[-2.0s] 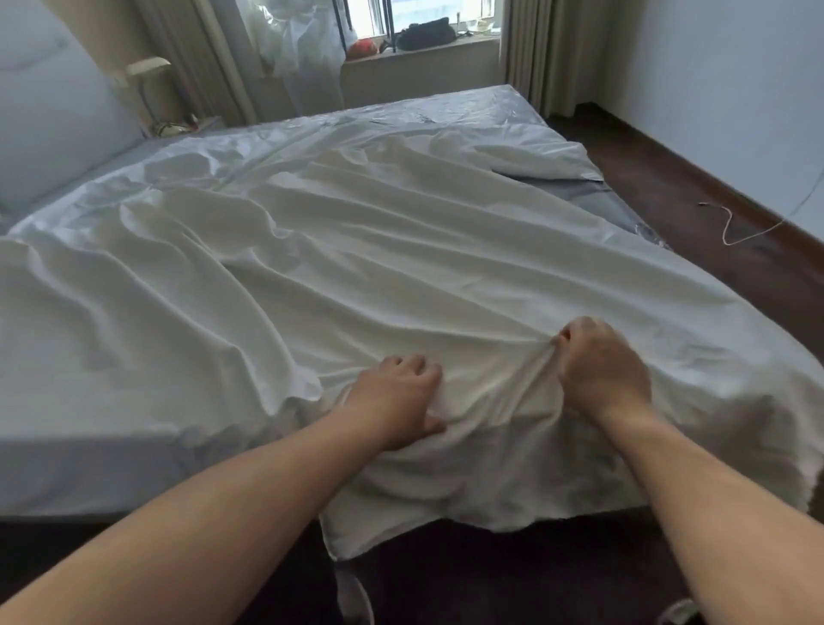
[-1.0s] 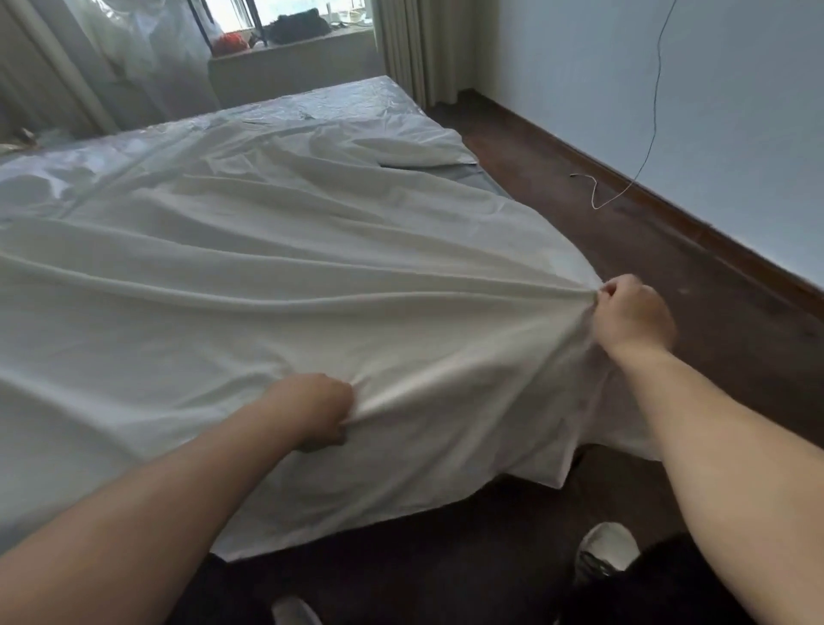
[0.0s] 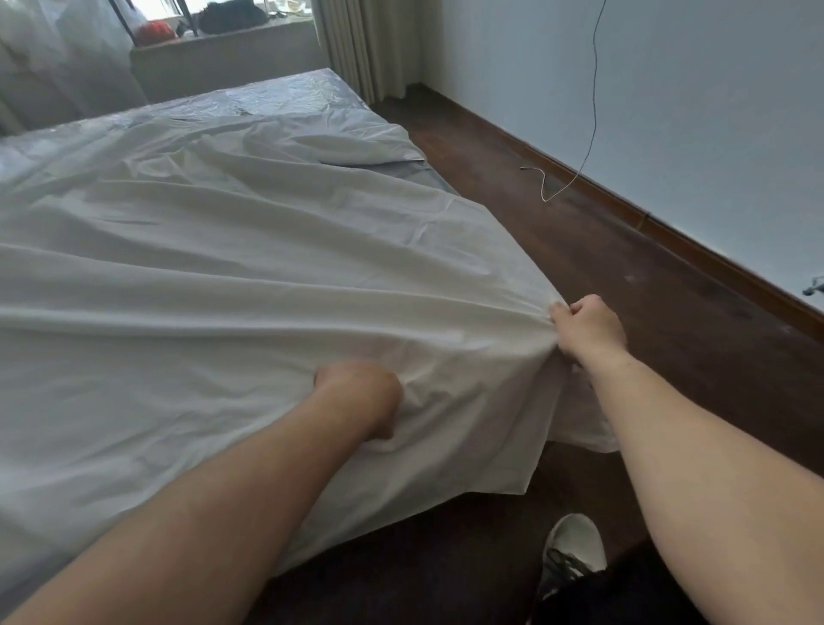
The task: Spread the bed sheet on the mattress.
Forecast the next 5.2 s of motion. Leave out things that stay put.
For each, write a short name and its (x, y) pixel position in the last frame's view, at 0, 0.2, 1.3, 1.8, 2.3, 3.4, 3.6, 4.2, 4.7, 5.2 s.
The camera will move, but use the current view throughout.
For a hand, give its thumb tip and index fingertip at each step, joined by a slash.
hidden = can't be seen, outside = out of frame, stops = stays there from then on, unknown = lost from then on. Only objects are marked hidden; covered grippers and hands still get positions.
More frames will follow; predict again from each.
white bed sheet: (154, 245) (172, 240) (104, 223) (213, 206) (230, 212) (222, 206) (221, 212) (230, 217) (232, 211) (236, 208)
left hand: (387, 423)/(378, 400) (389, 430)/(374, 401) (430, 326)/(403, 315) unknown
right hand: (558, 303)/(567, 320) (572, 293)/(577, 312) (422, 221)/(439, 234) (433, 207)/(437, 209) (439, 204)/(448, 210) (501, 208)/(498, 208) (496, 209)/(501, 203) (509, 226)/(503, 222) (495, 232)/(510, 248) (510, 227)/(522, 249)

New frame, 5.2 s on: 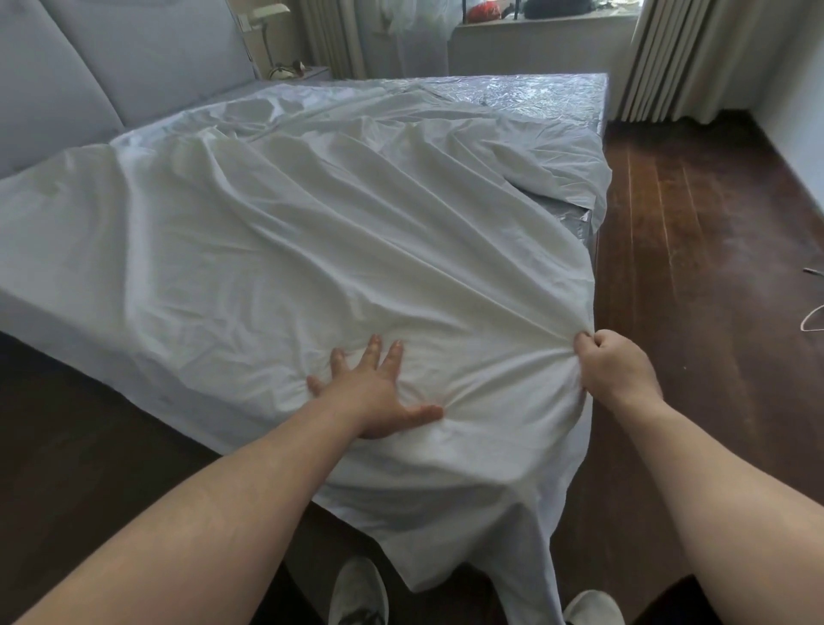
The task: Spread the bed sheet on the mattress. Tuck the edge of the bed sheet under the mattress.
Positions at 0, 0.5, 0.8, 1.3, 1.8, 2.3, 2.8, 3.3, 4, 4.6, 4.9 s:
white bed sheet: (322, 193) (308, 187) (308, 187) (308, 187) (308, 187) (308, 187) (308, 187) (308, 187) (437, 82) (424, 104) (437, 107)
left hand: (444, 408)/(399, 339) (439, 348)/(386, 313) (446, 298)/(390, 267) (413, 231)/(391, 234) outside outside outside/(565, 24) (583, 71)/(569, 94) (601, 112)/(594, 119) (555, 155)/(529, 168) (562, 164)/(549, 177)
right hand: (583, 333)/(583, 365) (577, 275)/(586, 293) (514, 222)/(544, 214) (579, 186)/(590, 191) outside outside outside (585, 61)/(580, 78) (568, 116)/(560, 119) (578, 102)/(555, 110) (603, 137)/(579, 154)

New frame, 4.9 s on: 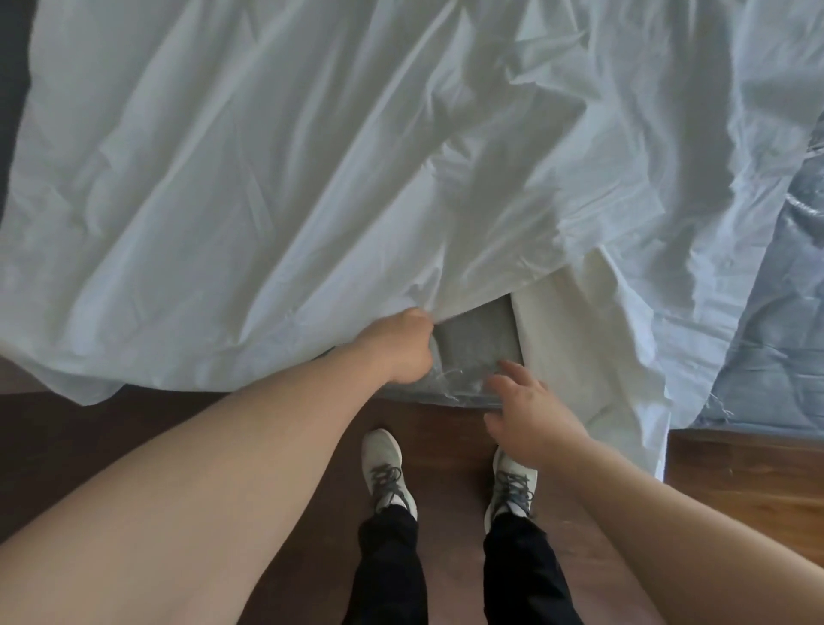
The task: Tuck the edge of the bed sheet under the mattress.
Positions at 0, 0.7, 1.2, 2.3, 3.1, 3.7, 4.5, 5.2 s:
white bed sheet: (393, 84) (381, 126) (421, 82) outside outside hidden hidden hidden
left hand: (414, 345)/(422, 331) (414, 432)/(434, 416) (467, 414)/(475, 399) (648, 389)/(647, 378) outside outside outside outside
right hand: (491, 413)/(484, 375) (512, 365)/(509, 314) (585, 489)/(579, 502) (711, 373)/(708, 380) outside outside unknown

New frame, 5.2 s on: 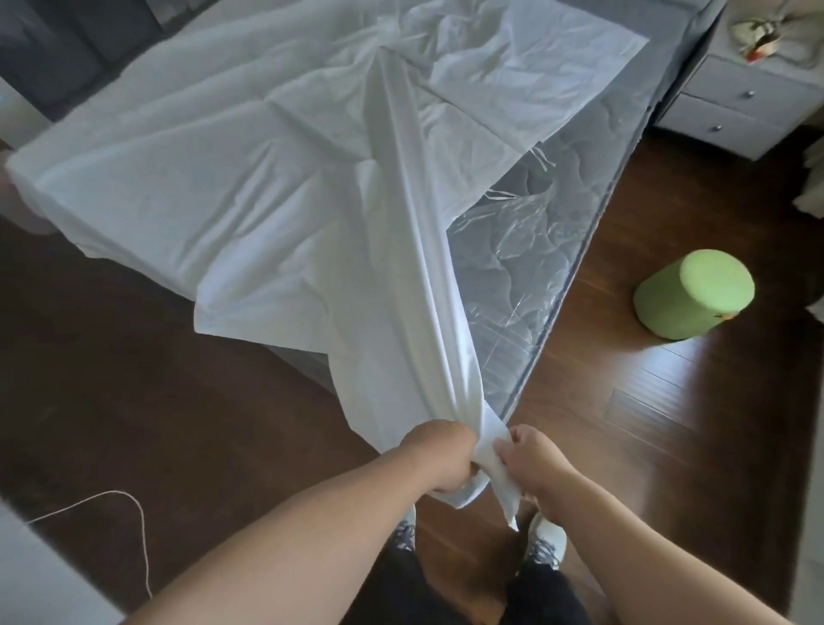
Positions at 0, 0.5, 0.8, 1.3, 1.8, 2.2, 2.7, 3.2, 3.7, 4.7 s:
white bed sheet: (348, 142) (472, 166) (513, 170) (467, 148) (497, 88) (507, 74) (494, 62) (470, 91) (470, 91) (504, 152)
left hand: (467, 459)/(457, 459) (585, 503)/(586, 504) (621, 564)/(612, 570) (588, 442)/(570, 436) (603, 329)/(599, 341) (640, 286)/(610, 279) (619, 247)/(593, 251) (617, 243)/(599, 247) (555, 276)/(535, 276) (581, 276)/(572, 271)
right hand: (498, 442)/(497, 451) (640, 494)/(628, 491) (699, 544)/(693, 539) (684, 385)/(675, 393) (659, 270)/(657, 277) (664, 218)/(662, 226) (638, 187)/(631, 196) (592, 179)/(595, 185) (538, 231)/(525, 235) (549, 222)/(542, 230)

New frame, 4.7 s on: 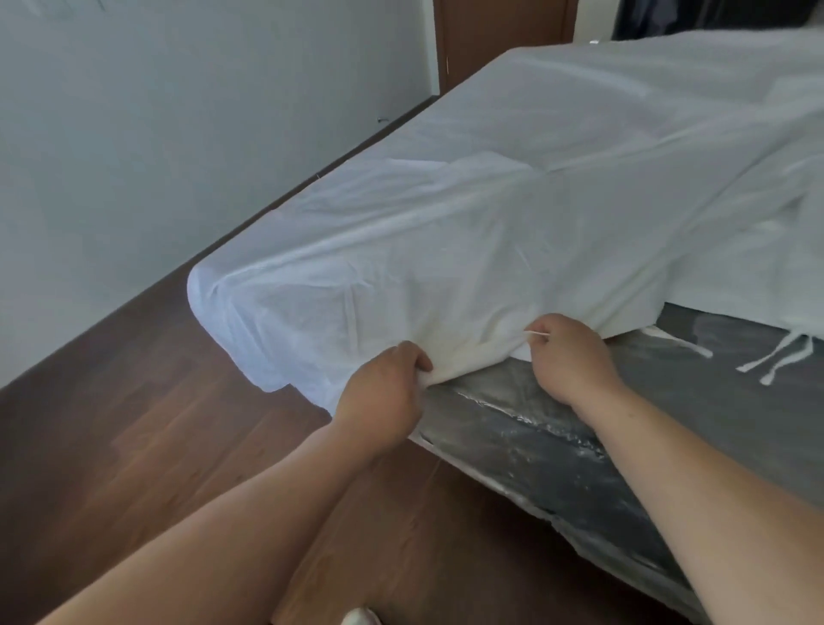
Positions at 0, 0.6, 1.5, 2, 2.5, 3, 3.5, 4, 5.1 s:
white bed sheet: (644, 174) (669, 194) (706, 204) (703, 210) (698, 205) (759, 220) (767, 202) (781, 179) (732, 190)
left hand: (406, 379)/(422, 365) (429, 394)/(413, 401) (397, 437)/(412, 391) (507, 533)/(497, 516) (493, 590)/(486, 597) (603, 500)/(596, 474) (775, 492)/(762, 466) (743, 370)/(729, 394) (629, 334)/(627, 298)
right hand: (543, 330)/(528, 330) (561, 348)/(571, 304) (465, 466)/(445, 453) (494, 465)/(468, 479) (693, 410)/(678, 415) (669, 541)/(683, 572) outside outside outside

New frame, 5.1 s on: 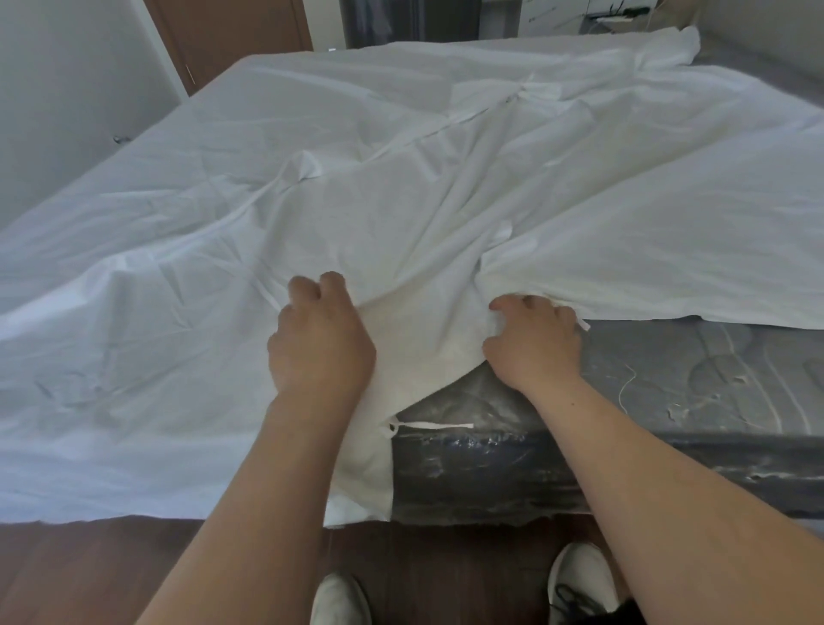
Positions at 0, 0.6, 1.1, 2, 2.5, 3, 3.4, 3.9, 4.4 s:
white bed sheet: (412, 174) (425, 173) (469, 185) (502, 230) (609, 202) (711, 188) (647, 176) (568, 176) (654, 183)
left hand: (344, 320)/(337, 288) (462, 392)/(465, 376) (629, 385)/(613, 409) outside/(712, 579) outside outside (740, 273)/(739, 279) (696, 334)/(699, 283) outside
right hand: (497, 335)/(496, 300) (559, 307)/(548, 327) (701, 314)/(653, 317) outside outside outside outside (810, 302)/(789, 303) outside

